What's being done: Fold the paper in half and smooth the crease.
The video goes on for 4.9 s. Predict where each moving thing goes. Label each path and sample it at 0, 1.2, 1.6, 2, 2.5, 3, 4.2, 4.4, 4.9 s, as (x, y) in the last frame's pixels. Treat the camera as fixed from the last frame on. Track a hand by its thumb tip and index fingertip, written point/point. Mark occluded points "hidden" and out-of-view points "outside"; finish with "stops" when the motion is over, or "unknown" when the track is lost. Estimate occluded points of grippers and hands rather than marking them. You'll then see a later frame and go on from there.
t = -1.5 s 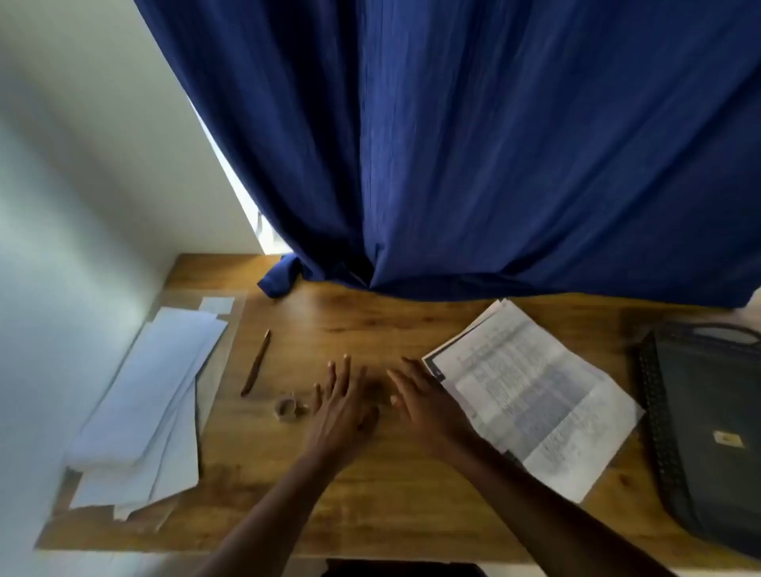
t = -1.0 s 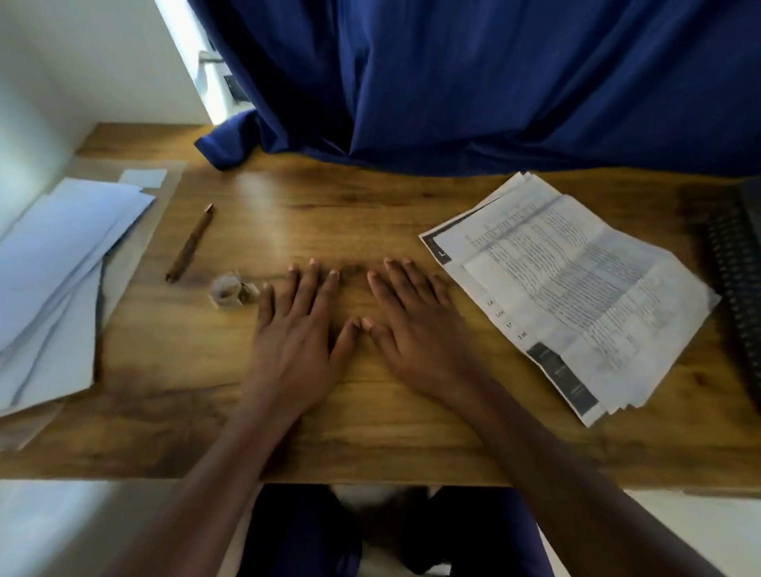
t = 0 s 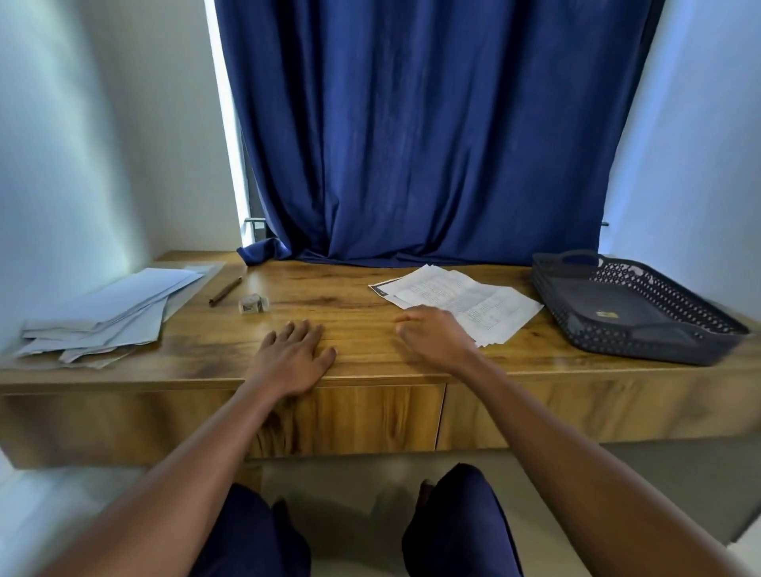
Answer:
white sheet of paper with writing: (466, 300) (416, 291) (343, 333) (356, 344) (352, 348) (334, 354) stops
left hand: (337, 344)/(319, 321) (315, 322)/(296, 288) (312, 321)/(304, 304) (348, 327)/(343, 305) (338, 335)/(336, 309) (314, 337)/(306, 313) (306, 335)/(302, 312) (309, 339)/(301, 313) (326, 319)/(322, 296)
right hand: (396, 327)/(389, 320) (415, 307)/(415, 313) (385, 361)/(371, 360) (396, 360)/(385, 354) (324, 325)/(329, 308) (349, 328)/(361, 306) (308, 339)/(313, 319) (336, 339)/(345, 314) (347, 309)/(349, 291)

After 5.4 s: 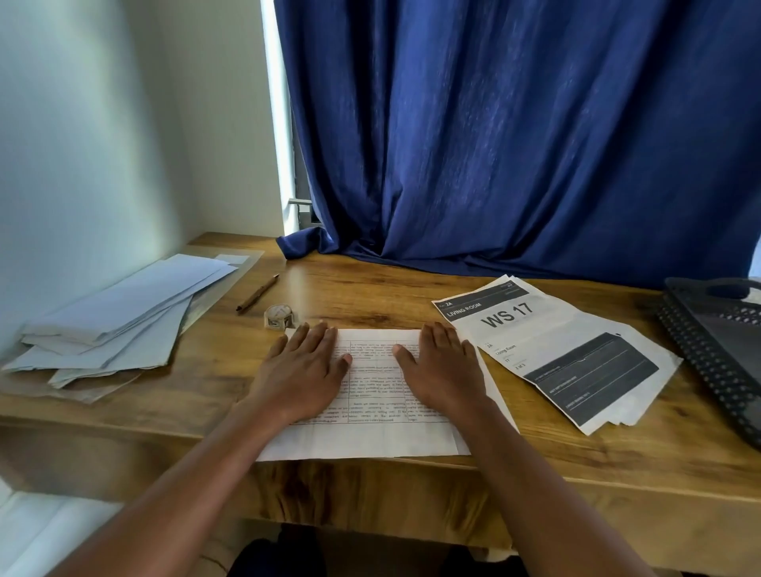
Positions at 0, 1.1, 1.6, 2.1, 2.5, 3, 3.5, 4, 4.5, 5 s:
white sheet of paper with writing: (378, 390) (375, 389) (377, 391) (392, 390) (381, 393) (372, 392) (396, 376) (387, 365) (391, 368) (384, 367)
left hand: (347, 353)/(334, 322) (326, 386)/(316, 338) (326, 387)/(315, 338) (387, 402)/(374, 349) (322, 426)/(313, 359) (294, 474)/(319, 410) (321, 378)/(329, 339) (335, 339)/(306, 297) (372, 365)/(374, 322) (370, 372)/(368, 335)
right hand: (397, 346)/(427, 320) (407, 354)/(425, 326) (365, 405)/(377, 358) (408, 406)/(416, 358) (407, 405)/(417, 357) (351, 512)/(350, 420) (461, 394)/(441, 376) (449, 323)/(469, 300) (413, 335)/(411, 306) (385, 368)/(402, 335)

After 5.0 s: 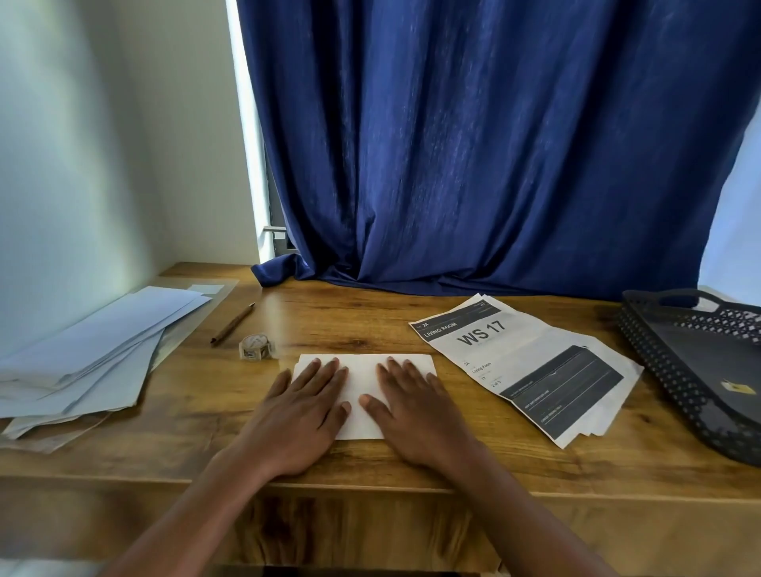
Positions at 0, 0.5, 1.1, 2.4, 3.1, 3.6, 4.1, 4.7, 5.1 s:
white sheet of paper with writing: (363, 393) (370, 394) (367, 396) (375, 418) (373, 417) (384, 417) (382, 418) (365, 420) (401, 473)
left hand: (349, 399)/(346, 361) (388, 397)/(387, 357) (353, 399)/(336, 353) (337, 410)/(331, 355) (376, 442)/(381, 389) (379, 422)/(374, 382) (392, 442)/(376, 387) (327, 429)/(316, 375) (312, 417)/(314, 374)
right hand: (363, 394)/(379, 359) (387, 392)/(401, 359) (387, 396)/(391, 352) (407, 407)/(424, 355) (363, 420)/(363, 377) (388, 438)/(410, 384) (391, 440)/(412, 383) (342, 485)/(363, 395) (423, 487)/(403, 463)

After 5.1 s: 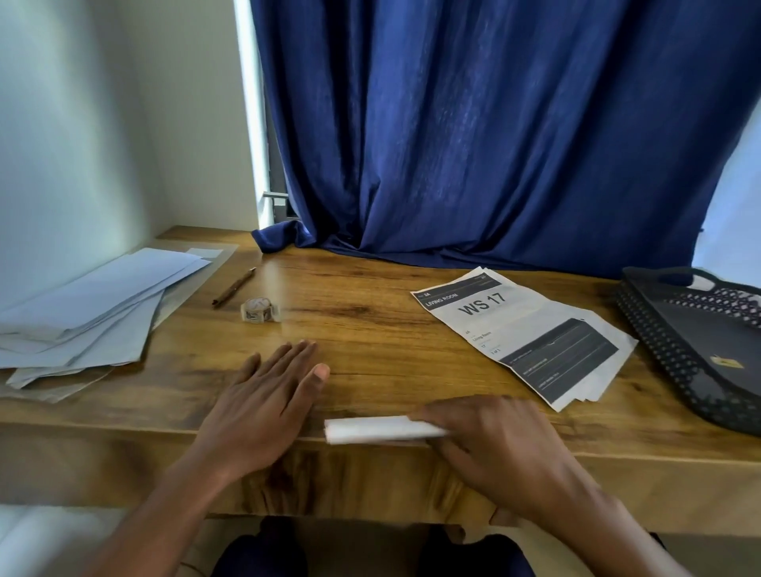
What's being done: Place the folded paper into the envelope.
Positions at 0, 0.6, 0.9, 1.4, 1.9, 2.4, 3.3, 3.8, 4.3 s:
white sheet of paper with writing: (404, 428) (398, 338) (403, 340) (404, 344) (405, 344) (408, 335) (440, 359) (440, 364) (439, 368)
white envelope: (95, 290) (95, 290) (95, 290) (131, 278) (101, 258) (312, 203) (396, 286) (385, 282) (384, 282)
left hand: (319, 374)/(318, 336) (337, 388)/(320, 344) (278, 349)/(290, 314) (122, 305)/(91, 289) (73, 246)/(68, 261) (283, 232)/(286, 232) (412, 338)/(446, 255) (424, 344)/(445, 263) (430, 349)/(450, 261)
right hand: (425, 442)/(406, 419) (389, 319)/(393, 326) (397, 317)/(401, 321) (396, 318)/(402, 321) (399, 318)/(403, 320) (407, 317)/(397, 304) (439, 310)/(437, 313) (436, 310)/(436, 321) (438, 308)/(443, 306)

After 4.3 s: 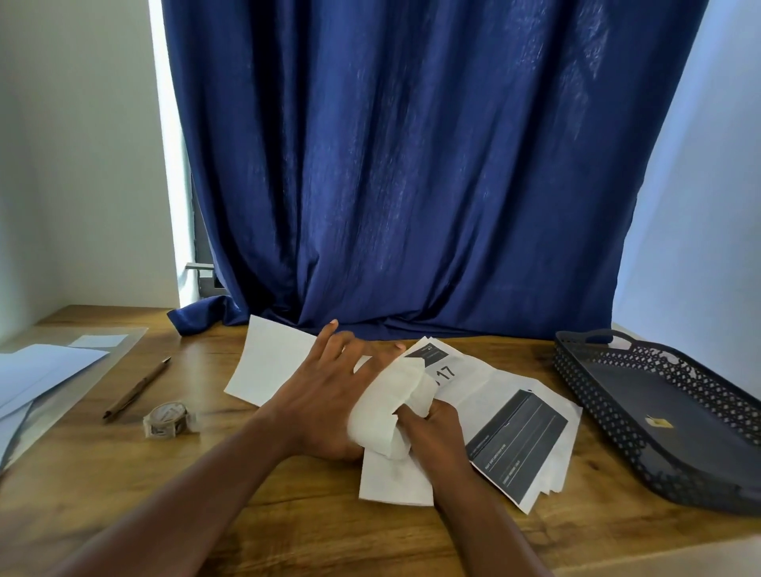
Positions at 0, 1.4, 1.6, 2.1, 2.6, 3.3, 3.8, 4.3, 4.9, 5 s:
white sheet of paper with writing: (395, 473) (479, 461) (475, 464) (422, 430) (428, 403) hidden hidden hidden hidden hidden
white envelope: (327, 381) (306, 372) (311, 372) (316, 377) (313, 378) (316, 380) (333, 425) (328, 424) (340, 423) (341, 427)
left hand: (383, 452)/(398, 347) (395, 422)/(385, 328) (399, 434)/(395, 337) (400, 439)/(399, 343) (399, 429)/(390, 333) (403, 434)/(400, 339) (403, 454)/(401, 391) (394, 445)/(402, 407) (393, 441)/(398, 396) (395, 440)/(393, 388)
right hand: (389, 399)/(395, 396) (447, 439)/(459, 425) (449, 442)/(461, 432) (397, 394)/(436, 351) (455, 400)/(463, 422) (402, 400)/(398, 388) (459, 408)/(453, 398) (418, 446)/(410, 427) (417, 465)/(402, 423) (418, 467)/(404, 425)

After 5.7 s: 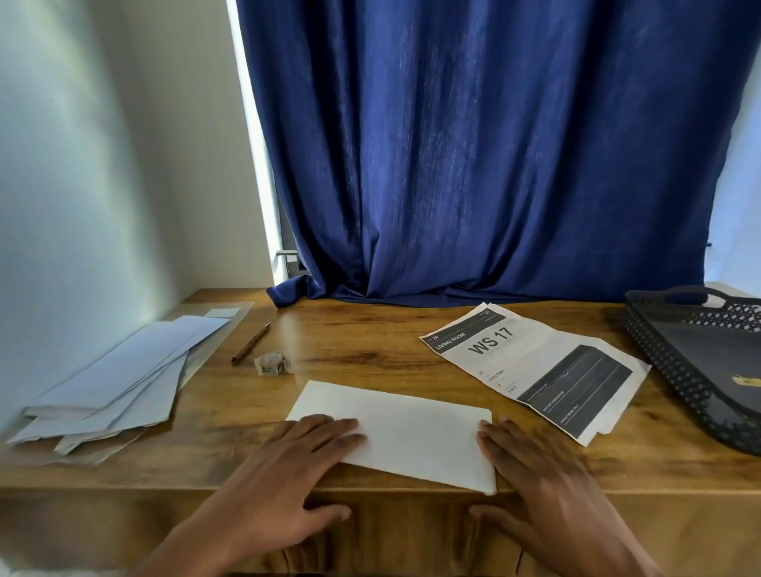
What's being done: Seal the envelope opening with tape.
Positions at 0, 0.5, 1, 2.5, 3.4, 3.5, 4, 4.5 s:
white envelope: (392, 433) (369, 411) (361, 425) stops
small clear tape dispenser: (272, 364) (272, 364) (272, 364) (272, 364) (367, 370) (368, 372) (377, 386) (380, 389)
left hand: (363, 510)/(375, 424) (292, 413)/(287, 395) (301, 402)/(276, 357) (272, 395)/(271, 345) (373, 390)/(369, 355) (373, 393)/(369, 358) (382, 405)/(380, 370) (381, 409)/(382, 372)
right hand: (470, 513)/(480, 457) (491, 403)/(479, 417) (442, 395)/(448, 380) (437, 393)/(451, 380) (413, 390)/(417, 377) (395, 395)/(399, 376) (383, 408)/(388, 387) (411, 390)/(409, 389)

